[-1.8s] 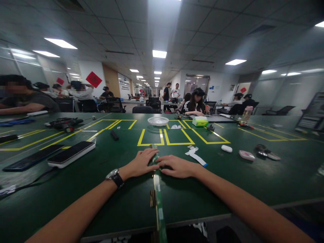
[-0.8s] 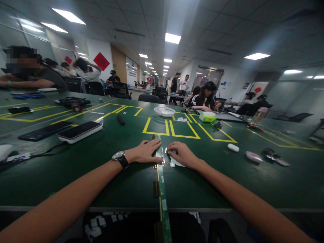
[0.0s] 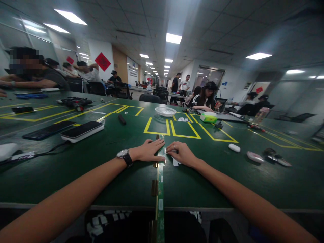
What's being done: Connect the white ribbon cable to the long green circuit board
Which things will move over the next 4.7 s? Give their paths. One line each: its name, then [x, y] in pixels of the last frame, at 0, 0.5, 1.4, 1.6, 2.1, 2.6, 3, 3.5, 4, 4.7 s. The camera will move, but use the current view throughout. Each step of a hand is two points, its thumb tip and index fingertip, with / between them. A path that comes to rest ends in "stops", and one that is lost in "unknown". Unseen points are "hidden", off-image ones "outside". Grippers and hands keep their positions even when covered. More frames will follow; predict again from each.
long green circuit board: [160, 179] [158, 177] [178, 137] [179, 137] [178, 137] [163, 163] [152, 175] [157, 176] hidden hidden
white ribbon cable: [175, 161] [176, 160] [199, 150] [200, 150] [201, 151] [199, 146] [195, 146] [179, 163] stops
left hand: [166, 160]/[167, 144] [167, 159]/[168, 142] [161, 138]/[162, 129] [163, 141]/[165, 132] [164, 144]/[166, 134] [164, 145]/[166, 135] [164, 159]/[166, 145] [164, 158]/[166, 142] unknown
right hand: [169, 153]/[166, 153] [168, 152]/[166, 153] [199, 139]/[196, 138] [196, 139]/[195, 137] [197, 136]/[195, 137] [173, 150]/[169, 145] [186, 141]/[185, 141] [171, 152]/[166, 152] [172, 154]/[166, 154] [173, 154]/[166, 154]

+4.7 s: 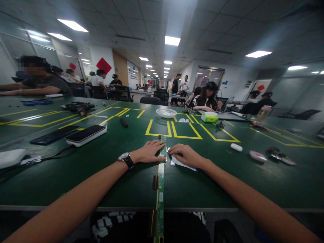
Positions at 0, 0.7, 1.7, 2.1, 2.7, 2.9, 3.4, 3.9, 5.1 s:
long green circuit board: hidden [156, 180] [158, 171] [180, 139] [179, 138] [179, 137] [163, 174] stops
white ribbon cable: [181, 163] [179, 162] [178, 160] [195, 145] [199, 149] [205, 155] [202, 148] [195, 154] [178, 159]
right hand: [174, 156]/[168, 155] [176, 156]/[169, 157] [173, 154]/[164, 151] [194, 138]/[193, 141] [191, 139]/[191, 135] [187, 139]/[187, 139] [170, 165]/[163, 158] [188, 145]/[186, 145] [173, 151]/[170, 152]

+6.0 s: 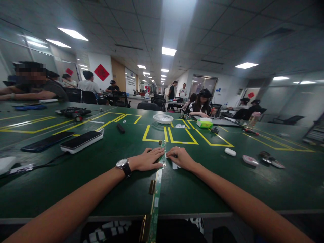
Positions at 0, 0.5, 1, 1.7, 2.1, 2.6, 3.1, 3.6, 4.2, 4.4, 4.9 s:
long green circuit board: [158, 184] [158, 180] [176, 145] [171, 155] [162, 185] [163, 185] [164, 184] [164, 183] [164, 183] [163, 184] [161, 186]
white ribbon cable: [176, 165] [175, 166] hidden hidden [175, 146] [173, 152] [171, 156] [175, 166] stops
left hand: [164, 166]/[167, 153] [162, 150]/[162, 137] [162, 150]/[163, 140] [160, 149]/[162, 142] [162, 161]/[164, 152] [162, 163]/[164, 151] [163, 164]/[164, 150] [163, 163]/[164, 151] [164, 164]/[163, 151] [164, 164]/[164, 151] [164, 164]/[167, 151]
right hand: [168, 157]/[166, 158] [170, 160]/[160, 156] [185, 145]/[184, 144] [179, 150]/[176, 147] [166, 171]/[157, 168] [177, 154]/[171, 153] [169, 156]/[165, 154] [167, 158]/[164, 157] stops

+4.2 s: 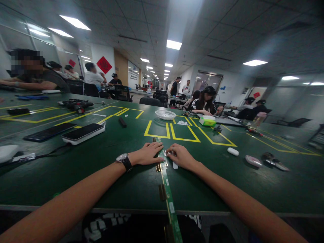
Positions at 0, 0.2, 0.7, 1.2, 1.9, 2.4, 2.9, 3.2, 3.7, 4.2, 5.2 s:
long green circuit board: [165, 179] [163, 180] [162, 181] [161, 180] [177, 143] [177, 143] [176, 142] [166, 157] [160, 180] [162, 180] [157, 181]
white ribbon cable: [175, 163] [176, 164] [177, 164] [177, 164] [195, 156] [195, 157] [195, 157] [198, 160] [196, 158] [179, 162] [178, 163]
left hand: [165, 159]/[165, 146] [165, 160]/[166, 147] [165, 159]/[169, 147] [165, 160]/[169, 141] [161, 141]/[162, 129] [163, 145]/[166, 133] [164, 146]/[167, 138] [163, 147]/[165, 138] [165, 160]/[168, 147] [166, 159]/[167, 147] [165, 161]/[168, 149]
right hand: [168, 155]/[166, 154] [168, 155]/[165, 154] [168, 155]/[165, 152] [169, 156]/[166, 153] [190, 143]/[187, 142] [187, 143]/[186, 141] [187, 141]/[184, 140] [182, 148]/[176, 147] [189, 145]/[185, 146] [174, 155]/[167, 155] [175, 157]/[166, 156]

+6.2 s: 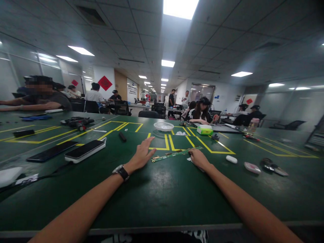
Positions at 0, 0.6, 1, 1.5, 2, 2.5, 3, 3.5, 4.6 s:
long green circuit board: [173, 155] [176, 153] [176, 152] [161, 186] [161, 193] [158, 194] [156, 195] [156, 195] [176, 153]
white ribbon cable: [191, 160] [190, 160] [191, 161] [195, 160] [190, 161] [174, 173] [174, 174] [175, 174] [191, 160]
left hand: [155, 148]/[155, 138] [159, 155]/[160, 143] [160, 156]/[162, 146] [163, 169]/[166, 154] [163, 173]/[165, 158] unknown
right hand: [192, 154]/[187, 154] [189, 155]/[187, 151] [189, 151]/[186, 149] [172, 171]/[165, 167] [189, 157]/[186, 158] [174, 168]/[166, 166] [173, 170]/[164, 168] [174, 168]/[164, 168] [191, 153]/[189, 152]

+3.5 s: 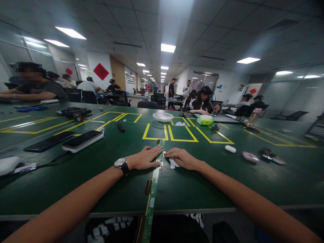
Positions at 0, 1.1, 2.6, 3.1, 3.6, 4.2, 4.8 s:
long green circuit board: [154, 182] [175, 143] [160, 180] [163, 178] [164, 179] [164, 179] [158, 180]
white ribbon cable: [174, 163] [190, 149] [201, 154] [178, 162] [174, 162] [174, 162] [177, 162]
left hand: [161, 164]/[166, 150] [161, 149]/[164, 139] [163, 164]/[166, 151] [163, 161]/[164, 149] [164, 162]/[164, 149] [164, 162]/[166, 150] [165, 161]/[168, 151]
right hand: [173, 158]/[163, 157] [191, 143]/[188, 142] [176, 150]/[172, 148] [172, 152]/[169, 153] [169, 153]/[167, 153] stops

